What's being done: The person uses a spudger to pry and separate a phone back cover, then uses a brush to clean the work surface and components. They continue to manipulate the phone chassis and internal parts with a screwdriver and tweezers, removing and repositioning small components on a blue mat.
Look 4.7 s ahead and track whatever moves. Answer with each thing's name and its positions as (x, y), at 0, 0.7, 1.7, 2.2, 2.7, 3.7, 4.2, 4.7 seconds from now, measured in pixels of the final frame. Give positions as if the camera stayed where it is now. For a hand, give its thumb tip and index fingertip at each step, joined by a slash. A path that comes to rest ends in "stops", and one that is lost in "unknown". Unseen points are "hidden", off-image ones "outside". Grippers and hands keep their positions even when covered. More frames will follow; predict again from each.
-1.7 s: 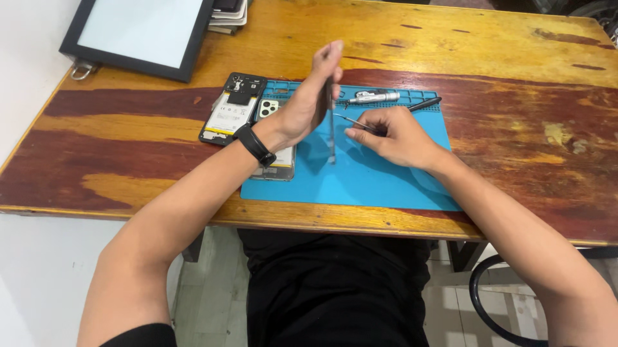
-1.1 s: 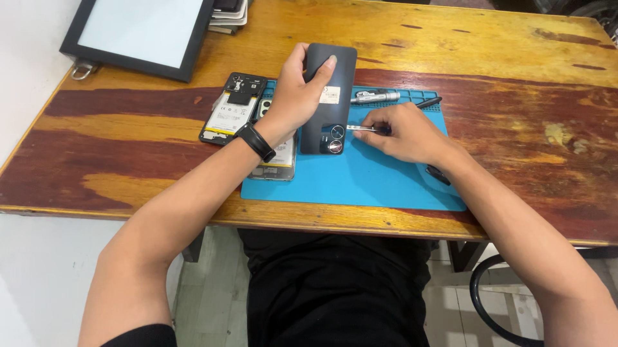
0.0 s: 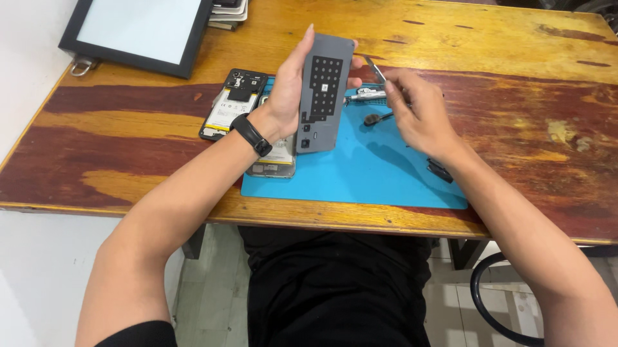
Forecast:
black phone back cover: (324, 94) (330, 104) (330, 104) (330, 104) (328, 103) (326, 106) stops
thin metal pry tool with dark handle: (388, 86) (358, 129) (356, 149) stops
left hand: (306, 28)/(356, 46) (309, 36)/(365, 51) (312, 40)/(368, 58) (312, 42)/(367, 59) (312, 41)/(360, 63) (343, 71)/(328, 71) stops
right hand: (387, 84)/(380, 78) (349, 133)/(339, 124) (349, 156)/(329, 146) (352, 156)/(344, 149) (353, 157)/(352, 149) (349, 156)/(372, 156) stops

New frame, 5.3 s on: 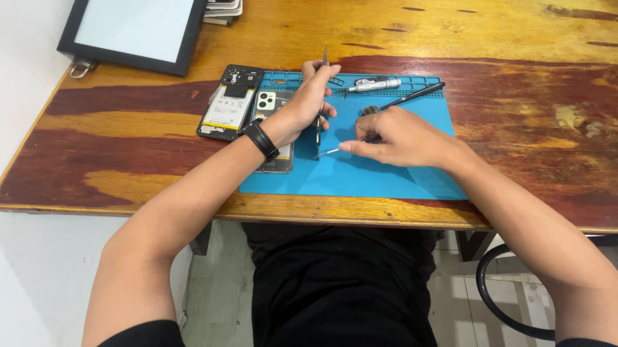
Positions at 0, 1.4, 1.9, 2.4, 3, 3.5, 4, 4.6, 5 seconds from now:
black phone back cover: (321, 103) (314, 76) (272, 29) (197, 78) (173, 98) stops
thin metal pry tool with dark handle: (357, 146) (369, 132) (368, 139) (372, 140) (374, 132) (363, 143) (397, 113) (442, 81) hidden
open black phone chassis: (230, 102) (230, 102) (230, 102) (230, 102) (232, 109) (234, 99) (280, 99) (361, 158) (356, 158)
left hand: (336, 65)/(326, 69) (302, 38)/(298, 22) outside/(237, 2) (193, 49)/(182, 54) (265, 87)/(230, 85) (262, 76)/(213, 47) (315, 115)/(295, 68) (395, 194)/(400, 139) (391, 200)/(396, 138)
right hand: (344, 153)/(370, 155) (360, 138)/(384, 138) (361, 150)/(383, 144) (364, 153)/(381, 147) (372, 140)/(379, 134) (358, 148)/(356, 143) (392, 122)/(385, 119) (449, 75)/(449, 70) (393, 96)/(396, 87)

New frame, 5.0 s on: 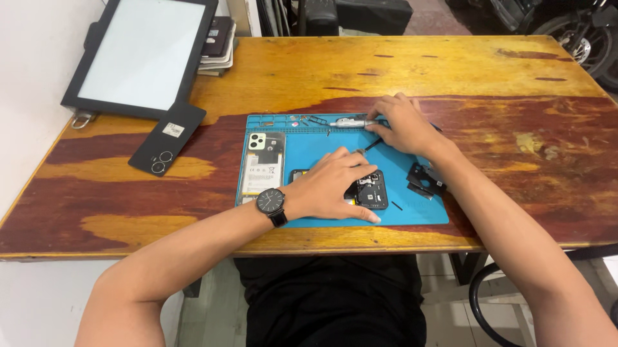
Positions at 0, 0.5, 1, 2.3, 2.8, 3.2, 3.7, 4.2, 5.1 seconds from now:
open black phone chassis: (339, 189) (334, 193) (336, 189) (336, 189) (333, 188) (333, 183) stops
silver precision screwdriver: (351, 123) (384, 138) (387, 138) (388, 139) (386, 140) (383, 143) (382, 145) (384, 137) (383, 137)
left hand: (374, 227)/(375, 169) (346, 144)/(339, 142) (353, 216)/(360, 172) (349, 220)/(360, 171) (349, 212)/(359, 170) (349, 206)/(354, 164) stops
right hand: (370, 130)/(372, 121) (390, 104)/(388, 113) (385, 112)/(385, 119) (386, 112)/(387, 115) (381, 126)/(388, 123) (367, 128)/(385, 130) (376, 149)/(371, 132) (367, 142)/(375, 126) (376, 131)/(374, 118)

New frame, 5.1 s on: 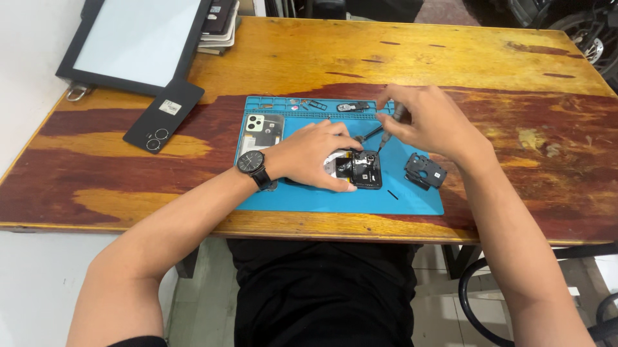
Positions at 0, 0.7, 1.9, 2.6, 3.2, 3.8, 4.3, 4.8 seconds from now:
silver precision screwdriver: (391, 126) (389, 120) (388, 136) stops
left hand: (349, 193)/(357, 150) (343, 182)/(349, 137) stops
right hand: (384, 121)/(382, 107) (380, 128)/(378, 102) (381, 131)/(376, 121) (374, 144)/(360, 130) (382, 149)/(364, 122) (381, 156)/(364, 128) (375, 136)/(370, 127) (383, 156)/(373, 135)

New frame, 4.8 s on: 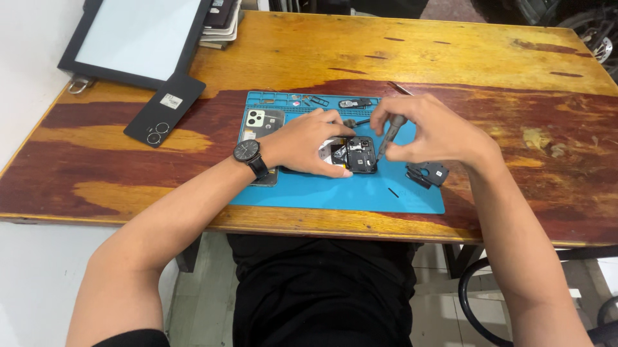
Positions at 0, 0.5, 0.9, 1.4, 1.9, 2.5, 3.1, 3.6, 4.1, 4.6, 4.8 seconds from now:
open black phone chassis: (330, 154) (331, 154) (335, 165) stops
silver precision screwdriver: (390, 134) (393, 132) (377, 124) (375, 127) (371, 124) (373, 125) (372, 123) (370, 125) (372, 126) (375, 131) (374, 132)
left hand: (344, 178)/(351, 134) (346, 180)/(352, 137) (349, 192)/(353, 144) (350, 194)/(352, 146) (349, 192)/(350, 147) (350, 195)/(360, 141) (350, 191)/(361, 131) (350, 192)/(358, 118) (352, 194)/(364, 128) (351, 192)/(366, 141) (351, 191)/(363, 146)
right hand: (386, 152)/(376, 130) (386, 128)/(386, 114) (370, 121)/(376, 110) (371, 125)/(374, 112) (364, 127)/(366, 108) (369, 136)/(367, 110) (355, 131)/(367, 107) (363, 140)/(356, 119) (358, 133)/(359, 119) (369, 113)/(371, 110) (365, 116)/(367, 113)

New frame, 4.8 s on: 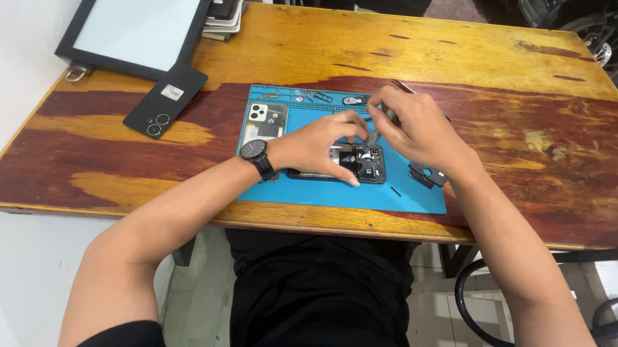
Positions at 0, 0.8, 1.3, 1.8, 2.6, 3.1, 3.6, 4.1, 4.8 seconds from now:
silver precision screwdriver: (380, 129) (378, 129) (373, 126) (374, 124) (375, 125) (378, 128) (392, 119) (395, 112) (393, 113)
left hand: (354, 188)/(367, 143) (354, 185)/(364, 145) (353, 184)/(361, 139) (357, 184)/(366, 136) (356, 183)/(370, 135) (358, 184)/(367, 121) (315, 187)/(318, 141) (319, 183)/(324, 133) (321, 182)/(330, 136)
right hand: (371, 112)/(373, 110) (359, 116)/(365, 116) (361, 140)/(355, 109) (354, 136)/(351, 98) (361, 137)/(358, 106) (371, 107)/(375, 105) (395, 81)/(395, 89) (407, 69)/(403, 80) (406, 69)/(402, 83)

